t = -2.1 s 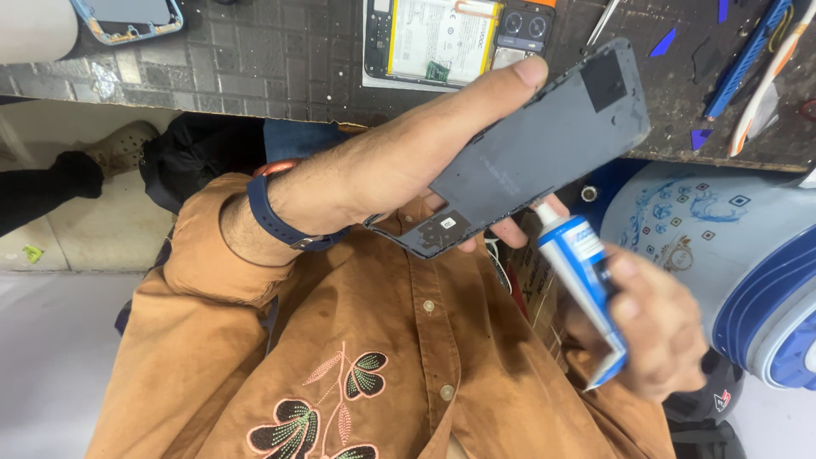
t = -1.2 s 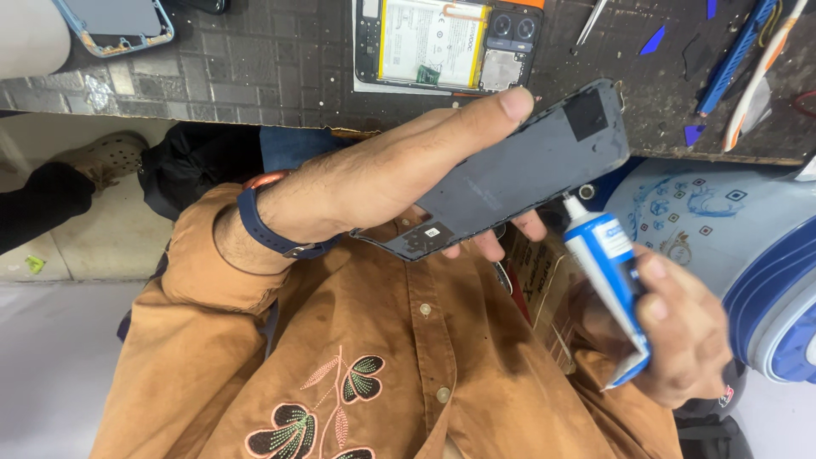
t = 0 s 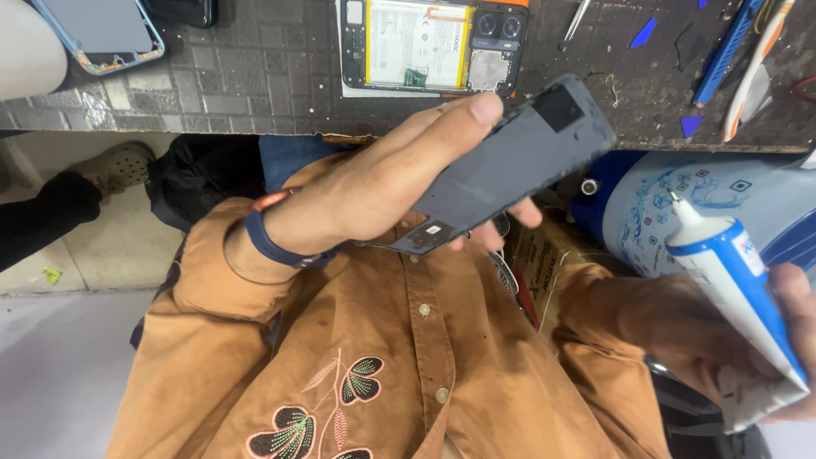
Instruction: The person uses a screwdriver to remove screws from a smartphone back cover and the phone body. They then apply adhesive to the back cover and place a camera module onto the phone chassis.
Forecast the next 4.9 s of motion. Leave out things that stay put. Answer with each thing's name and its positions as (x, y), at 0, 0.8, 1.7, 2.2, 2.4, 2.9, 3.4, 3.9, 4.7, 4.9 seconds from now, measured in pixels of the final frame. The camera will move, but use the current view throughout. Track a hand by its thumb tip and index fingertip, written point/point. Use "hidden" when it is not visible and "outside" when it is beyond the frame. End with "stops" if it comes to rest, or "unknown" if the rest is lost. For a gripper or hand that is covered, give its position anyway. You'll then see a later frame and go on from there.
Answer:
black phone back cover: (495, 172) (501, 174) (503, 154) (504, 147) (504, 142) (492, 140) (488, 135) (489, 127) (469, 120) (456, 106)
blue and white glue tube: (739, 291) (635, 191) (638, 189) (654, 187) (665, 178) (693, 178) (698, 163) (699, 152) (713, 164) (683, 198)
left hand: (486, 96)/(534, 162) (489, 128)/(507, 158) (486, 130)/(491, 137) (485, 128)/(487, 132) (483, 121)/(488, 127) (474, 112)/(483, 119) (463, 106)/(477, 112) (462, 102)/(478, 106) (422, 47)/(489, 78) (402, 17)/(514, 61)
right hand: (777, 366)/(805, 306) (674, 252)/(692, 209) (668, 237)/(685, 200) (670, 227)/(683, 183) (673, 213)/(681, 170) (675, 194)/(683, 151) (679, 177)/(683, 138) (677, 170)/(686, 129) (698, 198)/(701, 151) (682, 217)/(682, 169)

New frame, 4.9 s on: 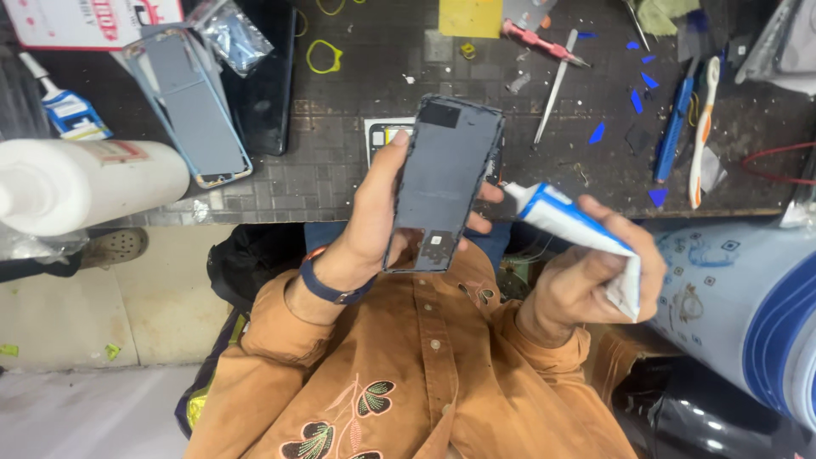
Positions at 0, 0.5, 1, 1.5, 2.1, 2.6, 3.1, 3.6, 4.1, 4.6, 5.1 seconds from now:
black phone back cover: (441, 184) (443, 180) (440, 174) (438, 169) (322, 154) (287, 169) (342, 168) (401, 189) (447, 171) (424, 156) (427, 155)
blue and white glue tube: (576, 228) (437, 268) (422, 271) (402, 282) (571, 241) (636, 111) (596, 96) stops
left hand: (398, 131)/(481, 151) (409, 123)/(485, 147) (408, 122)/(483, 144) (404, 117)/(482, 138) (256, 131)/(348, 96) (205, 175)/(304, 119) (343, 145)/(358, 119) (403, 158)/(417, 155) (429, 229)/(417, 171) (399, 208)/(353, 133) (407, 195)/(390, 123)
right hand: (615, 252)/(613, 218) (494, 255)/(491, 226) (478, 255)/(481, 233) (473, 271)/(474, 247) (638, 246)/(629, 215) (680, 97)/(688, 82) (610, 144)/(640, 136) (476, 201)/(436, 237) (493, 182)/(543, 138) (463, 195)/(484, 128) (450, 196)/(474, 116)

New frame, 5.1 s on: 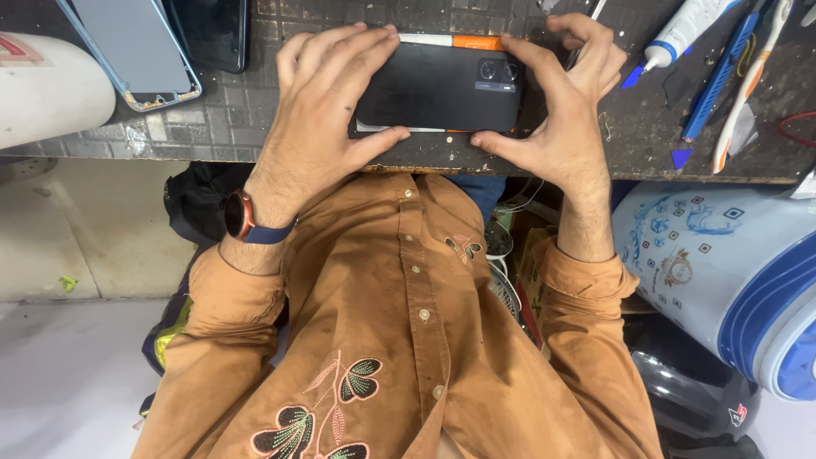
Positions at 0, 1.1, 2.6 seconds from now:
left hand: (406, 138)/(393, 38) (412, 147)/(400, 60) (552, 237)/(558, 205)
right hand: (457, 143)/(501, 40) (565, 113)/(597, 85) (585, 235)/(606, 235)

